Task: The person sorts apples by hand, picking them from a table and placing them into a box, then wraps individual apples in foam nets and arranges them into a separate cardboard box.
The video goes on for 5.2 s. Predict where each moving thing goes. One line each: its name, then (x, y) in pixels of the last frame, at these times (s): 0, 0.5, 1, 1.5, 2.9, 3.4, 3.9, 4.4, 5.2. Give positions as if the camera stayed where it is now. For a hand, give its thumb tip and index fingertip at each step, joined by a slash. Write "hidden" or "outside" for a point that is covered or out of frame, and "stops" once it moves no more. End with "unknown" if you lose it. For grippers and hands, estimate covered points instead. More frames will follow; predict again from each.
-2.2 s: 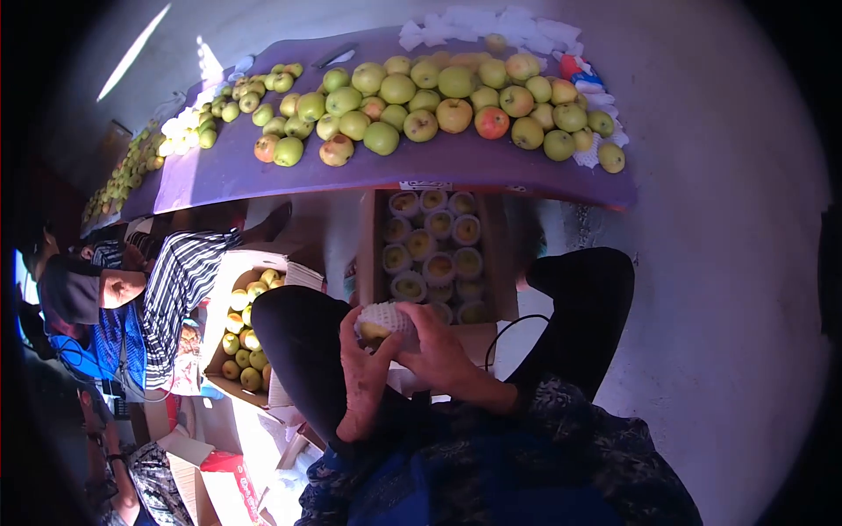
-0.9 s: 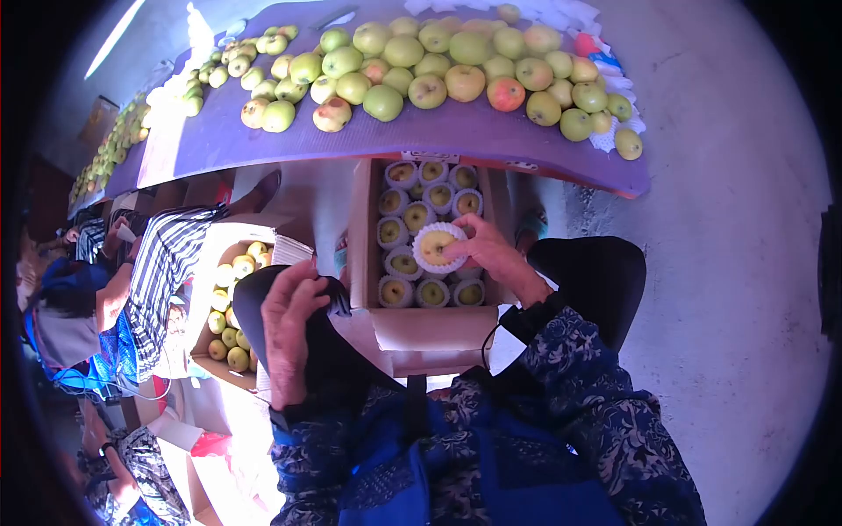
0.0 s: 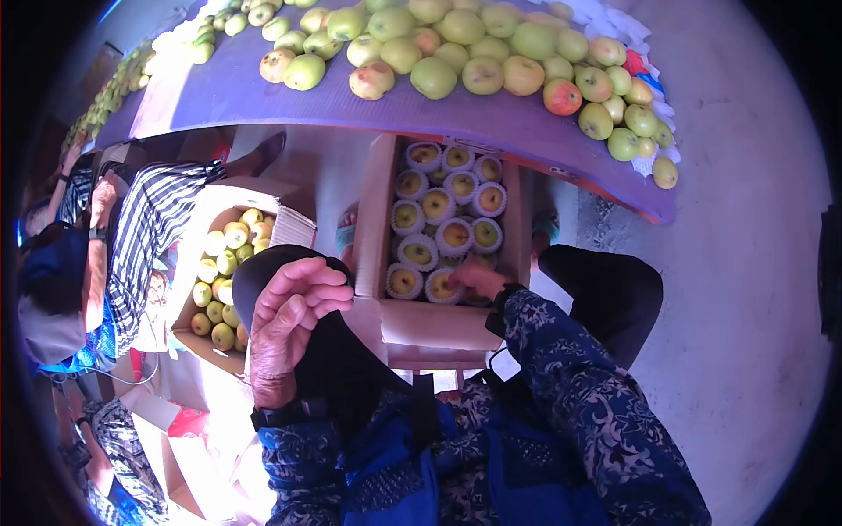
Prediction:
right hand: (448, 281)/(448, 283) (443, 289)/(441, 273) (436, 301)/(441, 263) (440, 297)/(446, 260) (447, 289)/(444, 260) (405, 341)/(408, 320) (412, 373)/(410, 348) (407, 378)/(400, 344) (395, 356)/(388, 325)

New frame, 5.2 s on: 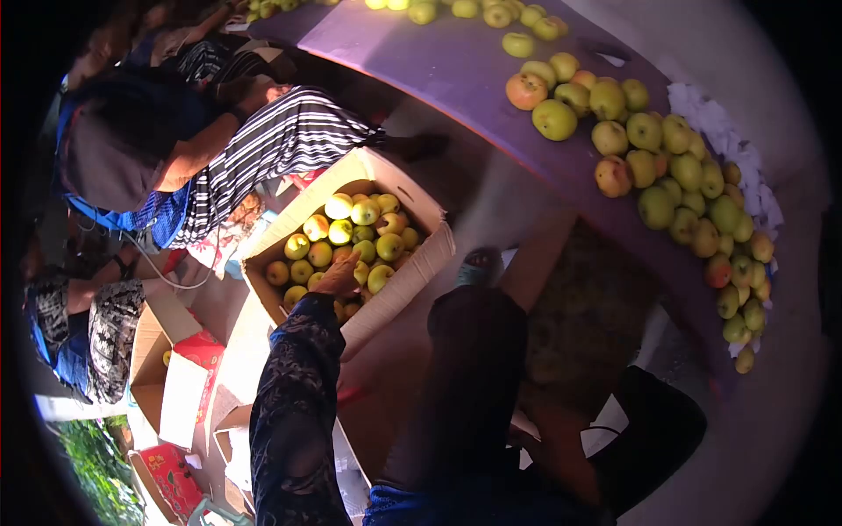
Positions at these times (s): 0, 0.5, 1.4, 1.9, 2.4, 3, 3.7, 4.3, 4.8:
yellow-green apple: hidden (348, 257) (471, 485) (507, 430) (443, 388) (477, 399) (523, 412) (639, 463) (550, 488)
white foam net sleeve: hidden hidden hidden (783, 328) (783, 328) (768, 297) (756, 337) (716, 419) (621, 426)
left hand: (357, 290)/(359, 252) (359, 288)/(361, 255) (450, 511)/(478, 423) (479, 410)/(523, 390) (415, 362)/(466, 348) (443, 351)/(493, 343) (503, 417)/(532, 377) (631, 503)/(641, 408) outside/(567, 430)
right hand: (513, 434)/(521, 405) (510, 435)/(517, 407) (517, 470)/(531, 448) (760, 374)/(768, 360) (785, 339)/(785, 332) (768, 306)/(770, 291) (783, 310)/(788, 298) (718, 402)/(726, 367) (639, 410)/(638, 376)

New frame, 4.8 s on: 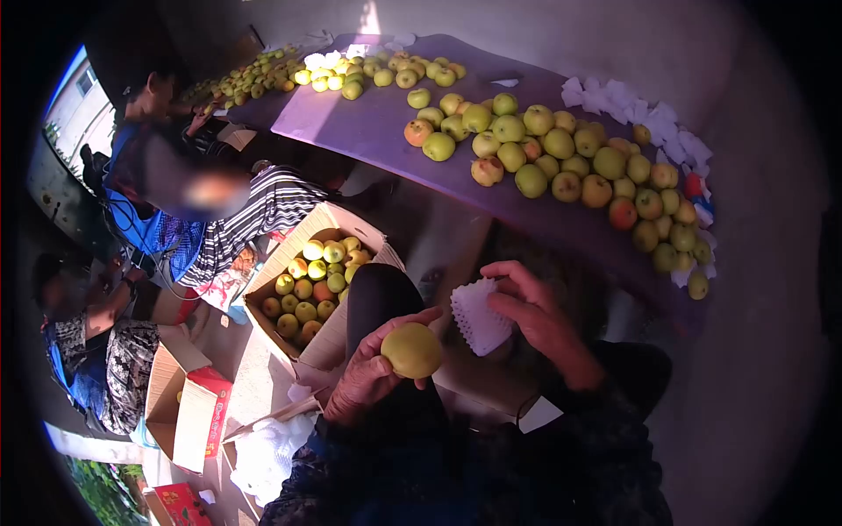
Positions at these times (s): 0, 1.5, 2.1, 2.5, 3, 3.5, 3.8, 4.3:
yellow-green apple: (412, 350) (432, 368) (440, 374) (438, 355) (442, 364) (447, 369) stops
white foam net sleeve: (482, 316) (444, 336) (450, 339) (459, 340) (453, 341) (449, 345) (450, 348) (455, 352)
left hand: (383, 364)/(428, 317) (433, 380)/(436, 343) (443, 388)/(435, 350) (425, 362)/(436, 341) (423, 364)/(443, 354) (439, 376)/(447, 358) (448, 384)/(444, 352) (455, 379)/(441, 352)
right hand: (492, 300)/(484, 276) (453, 357)/(451, 321) (461, 352)/(457, 336) (475, 350)/(475, 338) (465, 354)/(467, 343) (464, 360)/(463, 344) (474, 364)/(474, 351) (479, 371)/(480, 357)

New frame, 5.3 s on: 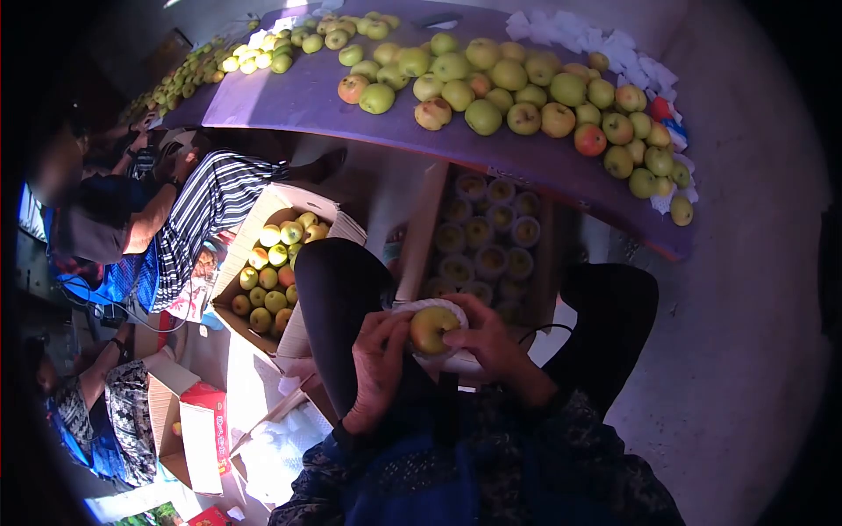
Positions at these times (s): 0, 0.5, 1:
yellow-green apple: (434, 330) (445, 338) (450, 348)
white foam net sleeve: (433, 320) (446, 330) (451, 335)
left hand: (404, 328)/(409, 314) (412, 339)/(423, 313) (448, 350)/(443, 314)
right hand: (447, 339)/(442, 302) (454, 343)/(446, 311) (458, 352)/(448, 299)

